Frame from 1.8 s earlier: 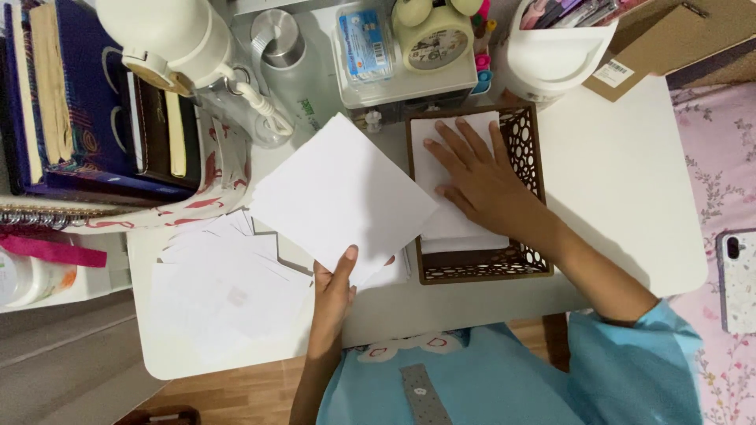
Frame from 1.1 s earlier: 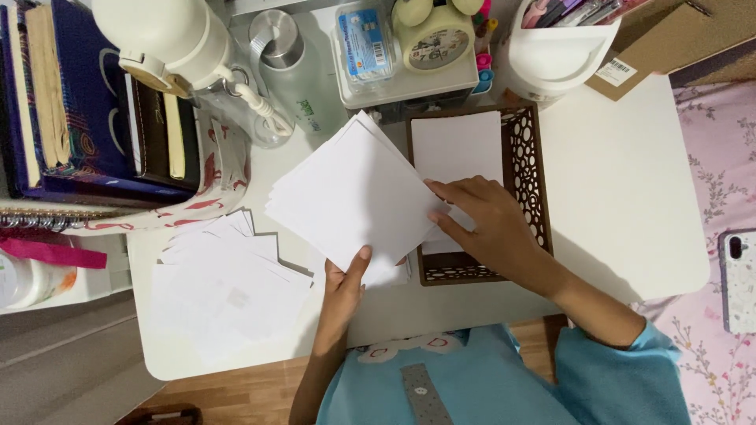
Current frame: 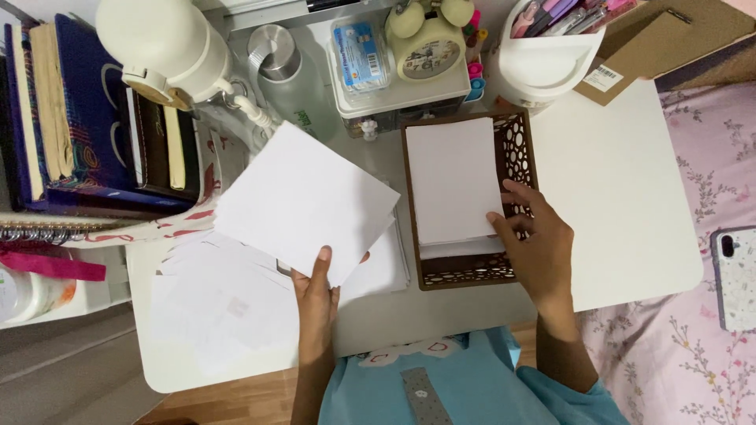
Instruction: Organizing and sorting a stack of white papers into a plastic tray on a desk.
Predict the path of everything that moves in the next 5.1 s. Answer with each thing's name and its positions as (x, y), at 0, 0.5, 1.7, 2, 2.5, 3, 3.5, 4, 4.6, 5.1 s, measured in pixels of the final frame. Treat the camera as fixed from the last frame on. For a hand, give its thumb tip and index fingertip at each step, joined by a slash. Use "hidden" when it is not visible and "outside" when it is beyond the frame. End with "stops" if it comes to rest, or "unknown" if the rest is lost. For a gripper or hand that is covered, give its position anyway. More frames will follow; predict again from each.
stack of white papers: (306, 202) (336, 200) (328, 204) (315, 203) (325, 204) (345, 207) (357, 207) (330, 204) (311, 204) (325, 205)
white paper sheet: hidden hidden (425, 187) (457, 178) (453, 180) (454, 179) (454, 179) hidden hidden hidden
white paper sheet: hidden hidden hidden hidden hidden hidden hidden (435, 177) (454, 178) (453, 178)
left hand: (328, 249)/(320, 235) (351, 249)/(352, 248) (355, 257)/(357, 253) (331, 251)/(330, 241) (341, 253)/(338, 242) (347, 255)/(344, 245) (359, 252)/(363, 272) (349, 252)/(351, 252) (325, 251)/(330, 247) (333, 252)/(335, 240)
right hand: (492, 216)/(507, 183) (481, 218)/(496, 186) (471, 221)/(481, 202) (494, 208)/(512, 186) (481, 208)/(495, 180) (471, 212)/(492, 177) (432, 231)/(444, 202) (480, 217)/(493, 196) (490, 208)/(508, 184) (453, 197)/(462, 152)

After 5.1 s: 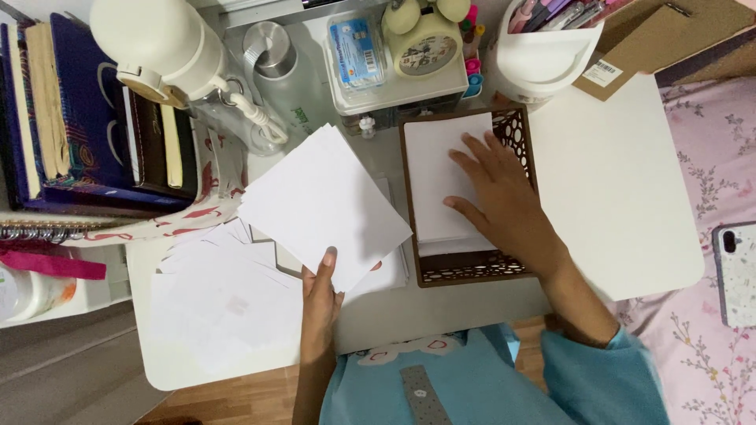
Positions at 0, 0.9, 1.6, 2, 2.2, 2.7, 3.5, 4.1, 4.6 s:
stack of white papers: (324, 205) (348, 205) (349, 204) (313, 203) (295, 206) (310, 206) (354, 203) (330, 203) (314, 204)
white paper sheet: hidden hidden (351, 206) (416, 184) (457, 179) (455, 180) (450, 173) hidden hidden
white paper sheet: hidden hidden hidden hidden hidden hidden (359, 201) (427, 183) (453, 182)
left hand: (332, 252)/(335, 240) (350, 252)/(356, 253) (356, 251)/(359, 270) (341, 252)/(339, 262) (315, 249)/(321, 237) (318, 255)/(328, 251) (354, 254)/(362, 256) (349, 261)/(346, 251) (322, 254)/(324, 245)
right hand: (451, 196)/(460, 150) (433, 224)/(426, 194) (422, 242)/(430, 214) (482, 231)/(493, 216) (507, 220)/(524, 203) (497, 219)/(516, 202) (435, 243)/(441, 216) (475, 228)/(490, 205) (488, 214)/(508, 188)

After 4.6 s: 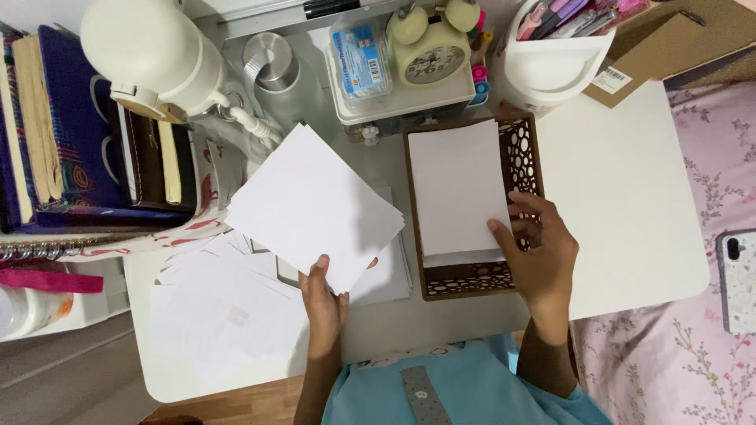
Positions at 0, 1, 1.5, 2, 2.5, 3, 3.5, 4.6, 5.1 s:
stack of white papers: (315, 207) (362, 208) (323, 203) (319, 204) (321, 203) (341, 204) (356, 207) (292, 208) (305, 207)
white paper sheet: hidden (368, 210) (439, 179) (458, 186) (457, 187) (456, 184) (456, 184) hidden hidden
white paper sheet: hidden hidden hidden hidden hidden hidden (361, 206) (460, 183) (454, 184)
left hand: (323, 258)/(325, 248) (368, 257)/(375, 254) (344, 254)/(342, 251) (328, 256)/(329, 243) (330, 255)/(333, 236) (342, 255)/(342, 242) (358, 256)/(360, 249) (309, 252)/(311, 232) (320, 251)/(323, 233)
right hand: (493, 221)/(513, 195) (440, 246)/(447, 215) (486, 231)/(497, 212) (502, 225)/(513, 203) (495, 223)/(509, 200) (452, 239)/(464, 214) (437, 241)/(440, 217) (501, 230)/(516, 212) (493, 228)/(513, 210)

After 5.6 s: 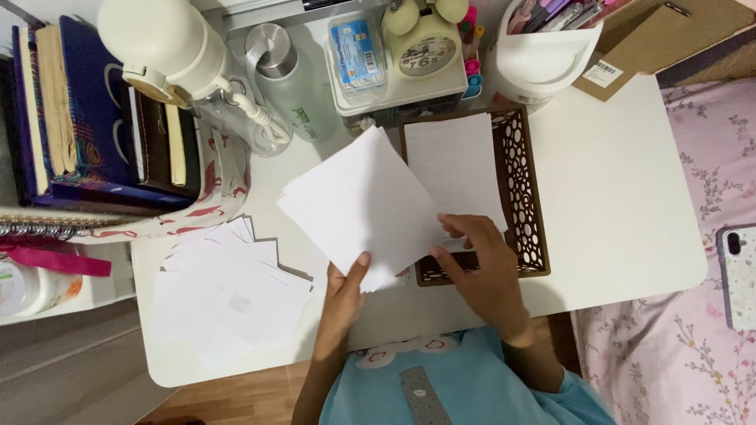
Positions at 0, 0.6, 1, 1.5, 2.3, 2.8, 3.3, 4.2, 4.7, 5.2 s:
stack of white papers: (363, 208) (364, 208) (314, 202) (316, 203) (314, 204) (315, 204) (340, 203) (341, 206) (350, 208) (299, 203)
white paper sheet: hidden (371, 207) (450, 174) (456, 179) (456, 178) (456, 178) (456, 178) (456, 178) (456, 178) hidden
white paper sheet: hidden hidden hidden hidden hidden hidden hidden hidden (359, 213) (459, 180)
left hand: (366, 254)/(370, 250) (367, 255)/(367, 242) (335, 248)/(341, 241) (330, 248)/(335, 244) (327, 246)/(327, 235) (330, 250)/(329, 238) (347, 250)/(346, 240) (353, 251)/(357, 256) (361, 252)/(363, 259) (320, 246)/(323, 235)
right hand: (434, 247)/(443, 216) (440, 237)/(452, 209) (493, 220)/(508, 201) (500, 219)/(516, 201) (458, 185)/(465, 146) (420, 207)/(414, 143) (423, 205)/(419, 152) (429, 250)/(427, 221) (422, 255)/(433, 226) (498, 225)/(520, 203)

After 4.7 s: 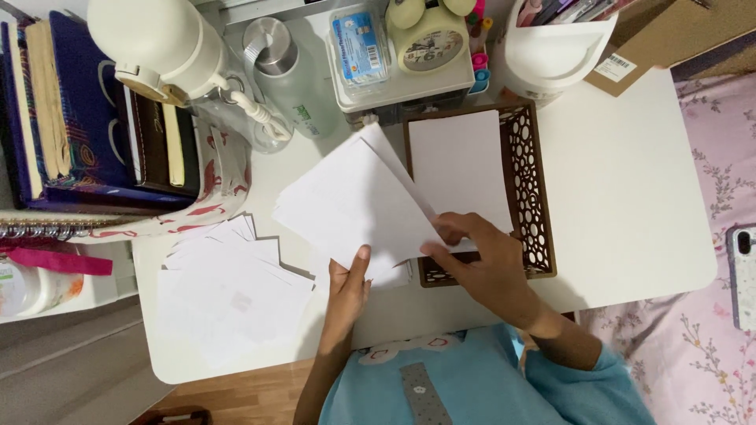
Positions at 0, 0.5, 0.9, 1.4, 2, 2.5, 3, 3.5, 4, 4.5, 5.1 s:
stack of white papers: (352, 203) (300, 198) (307, 197) (332, 200) (356, 200) (313, 195) (316, 195) (332, 195) (364, 199) (361, 201) (331, 200)
white paper sheet: (360, 209) (464, 176) (462, 175) (460, 176) (460, 176) hidden hidden hidden hidden hidden hidden
white paper sheet: hidden hidden hidden hidden (363, 200) (462, 167) (462, 174) (460, 173) (460, 173) (460, 173) hidden
white paper sheet: hidden hidden hidden hidden hidden hidden hidden hidden hidden (367, 200) (437, 178)
left hand: (362, 247)/(365, 254) (322, 242)/(325, 230) (325, 240)/(333, 226) (343, 249)/(346, 235) (364, 247)/(368, 253) (337, 241)/(340, 233) (335, 244)/(331, 224) (349, 242)/(346, 230) (376, 245)/(376, 251) (377, 245)/(375, 250) (365, 248)/(362, 260)
right hand: (425, 252)/(437, 223) (503, 222)/(526, 200) (493, 219)/(514, 194) (495, 216)/(520, 191) (437, 244)/(450, 214) (508, 220)/(525, 204) (500, 220)/(519, 202) (502, 219)/(521, 201) (442, 242)/(458, 214) (439, 242)/(455, 215) (483, 228)/(498, 209)

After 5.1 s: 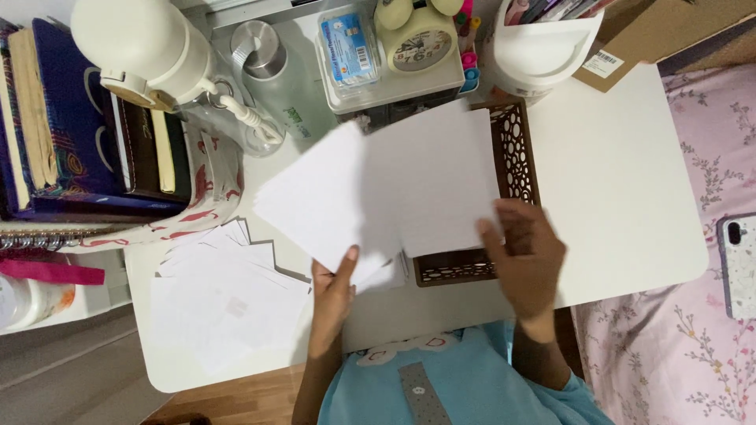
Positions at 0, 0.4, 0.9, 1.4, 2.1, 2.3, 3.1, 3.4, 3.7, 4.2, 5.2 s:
stack of white papers: (325, 204) (297, 201) (317, 203) (352, 202) (361, 203) (329, 201) (312, 204) (321, 201) (352, 202) (359, 208) (314, 201)
white paper sheet: (429, 179) (456, 172) (452, 176) (452, 176) (452, 176) hidden hidden hidden hidden hidden hidden
white paper sheet: hidden hidden hidden hidden (367, 209) (433, 170) (455, 178) (452, 174) (452, 174) (452, 174) hidden
white paper sheet: hidden hidden hidden hidden hidden hidden hidden hidden hidden (366, 205) (451, 176)
left hand: (360, 251)/(358, 263) (321, 246)/(307, 225) (332, 247)/(329, 235) (358, 249)/(362, 250) (372, 249)/(372, 248) (350, 248)/(353, 252) (330, 246)/(325, 226) (334, 246)/(332, 229) (361, 249)/(364, 252) (376, 250)/(370, 262) (338, 244)/(328, 227)
right hand: (477, 228)/(491, 208) (494, 214)/(511, 190) (480, 213)/(496, 187) (440, 239)/(448, 211) (437, 238)/(445, 214) (487, 221)/(498, 205) (493, 222)/(502, 207) (498, 218)/(514, 202) (457, 238)/(463, 218) (435, 242)/(446, 216) (497, 222)/(505, 205)

